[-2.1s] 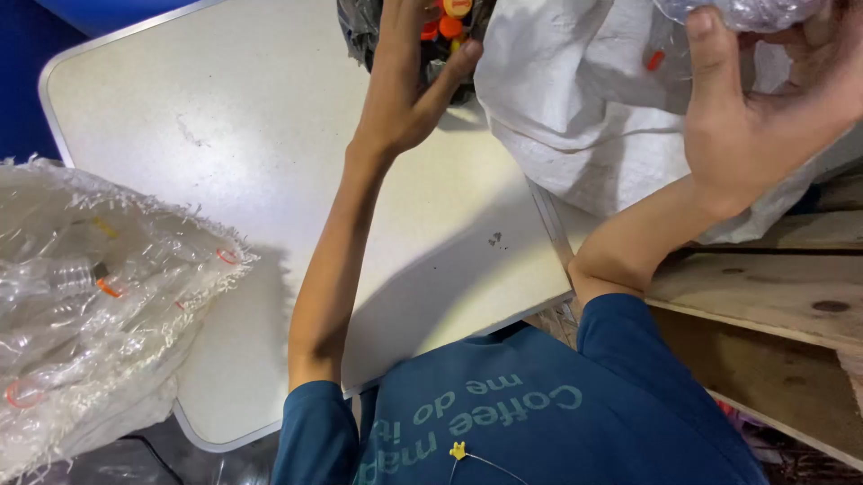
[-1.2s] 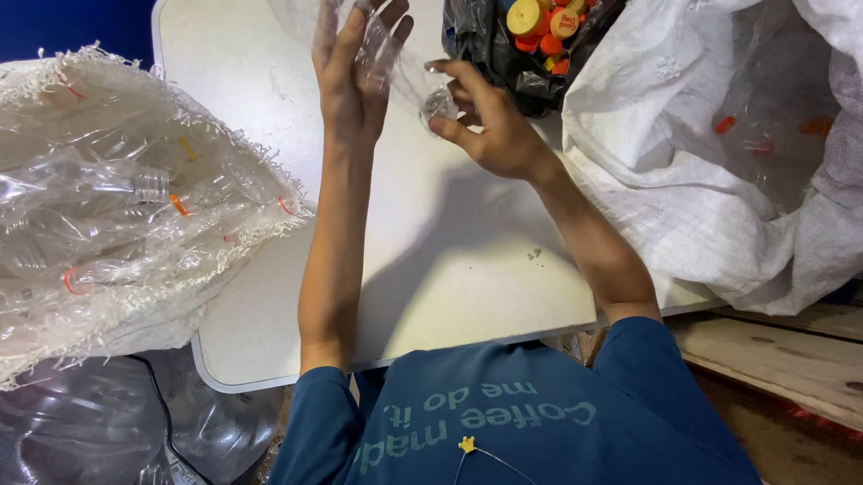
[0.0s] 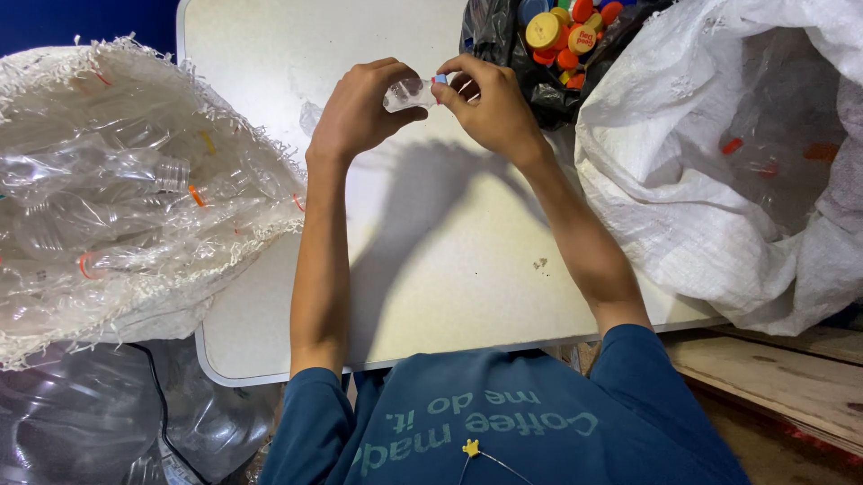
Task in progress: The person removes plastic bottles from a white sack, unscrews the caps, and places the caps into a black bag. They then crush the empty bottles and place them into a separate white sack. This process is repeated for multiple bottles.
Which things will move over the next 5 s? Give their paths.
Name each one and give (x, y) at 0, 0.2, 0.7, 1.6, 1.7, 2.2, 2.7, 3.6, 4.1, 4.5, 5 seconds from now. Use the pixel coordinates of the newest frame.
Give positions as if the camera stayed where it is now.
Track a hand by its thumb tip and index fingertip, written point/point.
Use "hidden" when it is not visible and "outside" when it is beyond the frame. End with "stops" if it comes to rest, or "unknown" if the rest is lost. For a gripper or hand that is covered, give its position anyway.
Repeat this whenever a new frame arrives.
small clear plastic bottle with red neck ring: (371, 108) (365, 110) (373, 132) (368, 143) (367, 142) (374, 155) (374, 155) (423, 51) (438, 44) (460, 77) (491, 69)
light blue bottle cap: (441, 82) (445, 87) (450, 100) (459, 109) (459, 110) (596, 15) (622, 19) (621, 10) stops
left hand: (421, 117)/(414, 83) (431, 117)/(423, 83) (427, 122)/(422, 101) (435, 147)/(441, 125) (438, 143)/(443, 112) (499, 126)/(514, 97) (499, 133)/(511, 113) (434, 80)/(417, 28) (411, 108)/(402, 55) (442, 148)/(439, 132) (466, 117)/(456, 62)
right hand: (433, 87)/(441, 72) (439, 94)/(439, 89) (440, 117)/(442, 92) (455, 122)/(448, 100) (454, 125)/(448, 100) (568, 25)/(596, 17) (588, 24)/(610, 11) (435, 24)/(429, 14) outside (466, 8)/(458, 31) outside/(504, 21)

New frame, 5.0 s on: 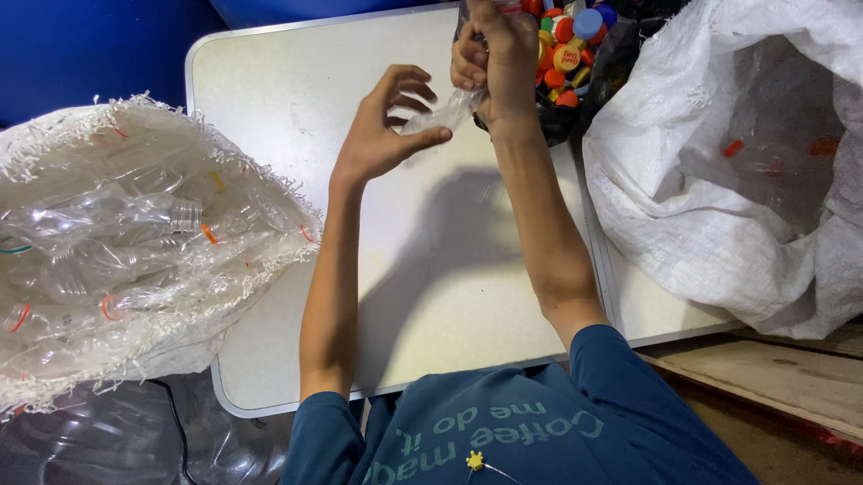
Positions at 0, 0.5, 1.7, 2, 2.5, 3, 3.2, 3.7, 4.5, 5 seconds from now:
small clear plastic bottle with red neck ring: (465, 94) (466, 93) (461, 91) (472, 78) (465, 98) (444, 84) (398, 116) (394, 127) (394, 122) (387, 135)
left hand: (451, 139)/(438, 88) (442, 127)/(422, 112) (454, 154)/(410, 69) (450, 119)/(428, 73) (453, 167)/(446, 151) (414, 105)/(407, 129) (379, 127)/(339, 134) (374, 119)/(349, 140) (363, 98)/(371, 154) (361, 105)/(365, 152)
right hand: (476, 2)/(480, 46) (482, 1)/(485, 45) outside/(495, 34) (534, 5)/(515, 33) (505, 26)/(489, 52) outside/(461, 43) (465, 48)/(428, 79) (421, 149)/(403, 129) (412, 138)/(384, 85) (391, 147)/(368, 105)

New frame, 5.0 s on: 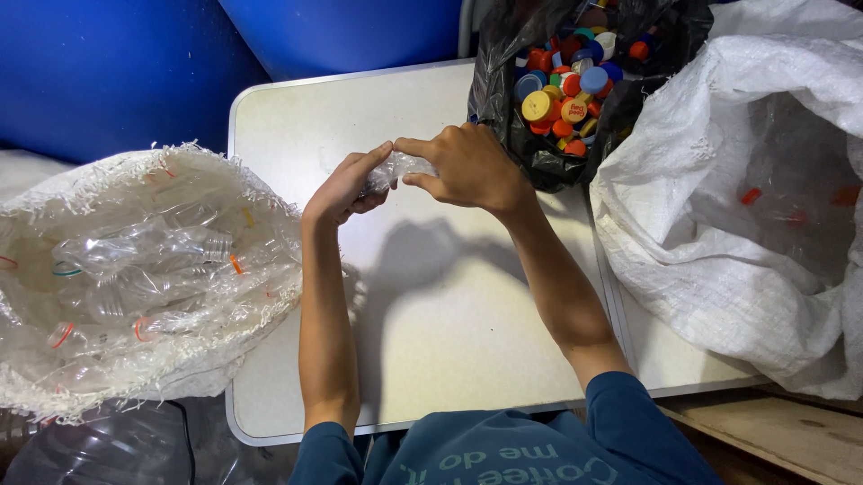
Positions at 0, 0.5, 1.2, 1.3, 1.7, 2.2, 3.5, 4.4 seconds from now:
small clear plastic bottle with red neck ring: (409, 167) (424, 136) (418, 153) (416, 154) (421, 159) (431, 136) (367, 151) (154, 288)
left hand: (387, 141)/(388, 183) (387, 155)/(401, 123) (417, 189)/(407, 193) (422, 193)/(409, 197) (420, 179)/(411, 192) (388, 134)/(379, 111) (367, 110)/(356, 134) (51, 327)/(38, 317)
right hand: (412, 179)/(392, 141) (435, 140)/(421, 135) (422, 154)/(405, 123) (419, 152)/(404, 122) (418, 143)/(403, 126) (421, 155)/(424, 135) (376, 193)/(383, 172) (185, 299)/(152, 280)

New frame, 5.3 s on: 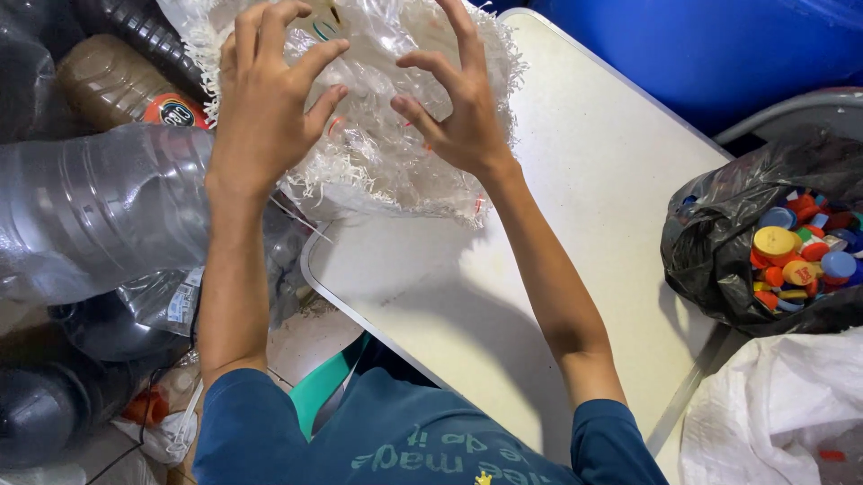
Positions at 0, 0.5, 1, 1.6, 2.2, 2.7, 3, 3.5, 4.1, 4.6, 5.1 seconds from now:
wide clear plastic bottle: hidden hidden hidden hidden hidden hidden outside outside (779, 328) (781, 270) (723, 265)
orange-red bottle cap: hidden hidden hidden hidden hidden hidden hidden outside (829, 284) (830, 278) (798, 277)
left hand: (336, 98)/(339, 55) (361, 109)/(359, 65) (415, 128)/(417, 96) (726, 281)/(766, 270) outside (850, 478)/outside outside outside (748, 296)/(766, 285) (698, 249)/(761, 219) (696, 256)/(718, 240)
right hand: (389, 106)/(398, 72) (454, 95)/(454, 79) (517, 93)/(514, 67) (759, 310)/(776, 308) outside unknown

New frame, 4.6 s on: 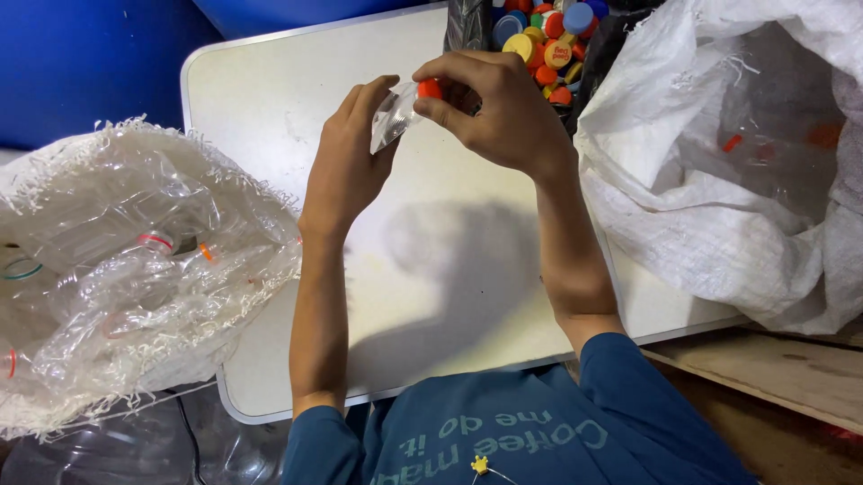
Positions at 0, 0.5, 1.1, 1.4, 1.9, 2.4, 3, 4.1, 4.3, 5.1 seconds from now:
wide clear plastic bottle: (384, 132) (368, 163) (373, 198) (377, 192) (385, 178) (396, 182) (396, 182) (465, 118) (495, 139) (465, 105)
orange-red bottle cap: (429, 90) (427, 103) (413, 129) (430, 99) (428, 104) (557, 20) stops
left hand: (401, 131)/(395, 75) (405, 138)/(406, 110) (391, 138)/(400, 133) (396, 131)/(404, 129) (396, 137)/(403, 124) (484, 105)/(481, 59) (432, 163)/(421, 94) (405, 140)/(456, 133) (413, 184)/(555, 172) (490, 145)/(469, 142)
right hand: (416, 104)/(420, 78) (413, 114)/(431, 100) (413, 138)/(412, 118) (434, 116)/(419, 91) (433, 112)/(427, 92) (535, 31)/(549, 19) (451, 97)/(445, 75) (493, 29)/(479, 33) (525, 28)/(503, 56) (454, 44)/(464, 61)

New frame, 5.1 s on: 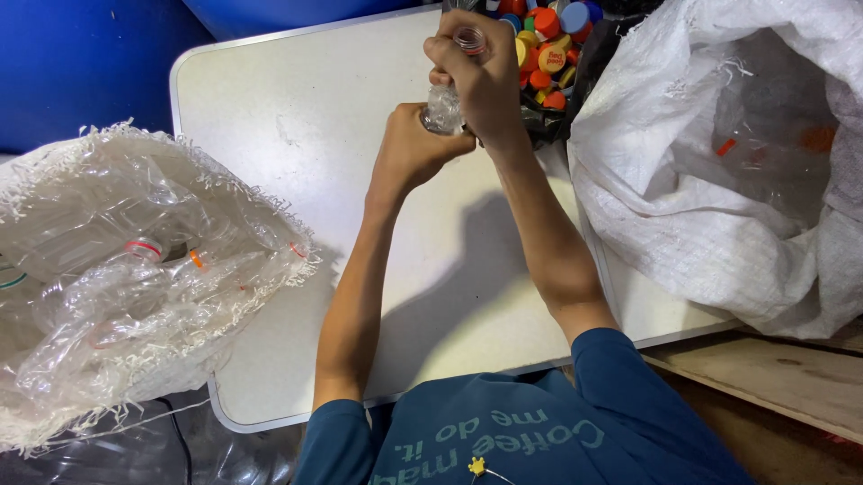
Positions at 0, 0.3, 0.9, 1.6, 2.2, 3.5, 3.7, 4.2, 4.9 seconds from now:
wide clear plastic bottle: (446, 105) (443, 90) (468, 159) (451, 93) (441, 84) (461, 119) (461, 102) (448, 98) (441, 127)
left hand: (473, 146)/(453, 143) (461, 116)/(443, 113) (443, 174)/(460, 190) (453, 128)/(447, 135) (443, 110)/(422, 121) (470, 162)/(460, 162) (479, 138)/(461, 156) (456, 115)/(452, 131) (443, 166)/(437, 164)
right hand: (434, 44)/(445, 62) (437, 25)/(447, 42) (475, 128)/(478, 128) (437, 38)/(451, 66) (443, 14)/(452, 52) outside/(483, 86) outside/(485, 62) outside/(462, 60) (439, 60)/(450, 86)

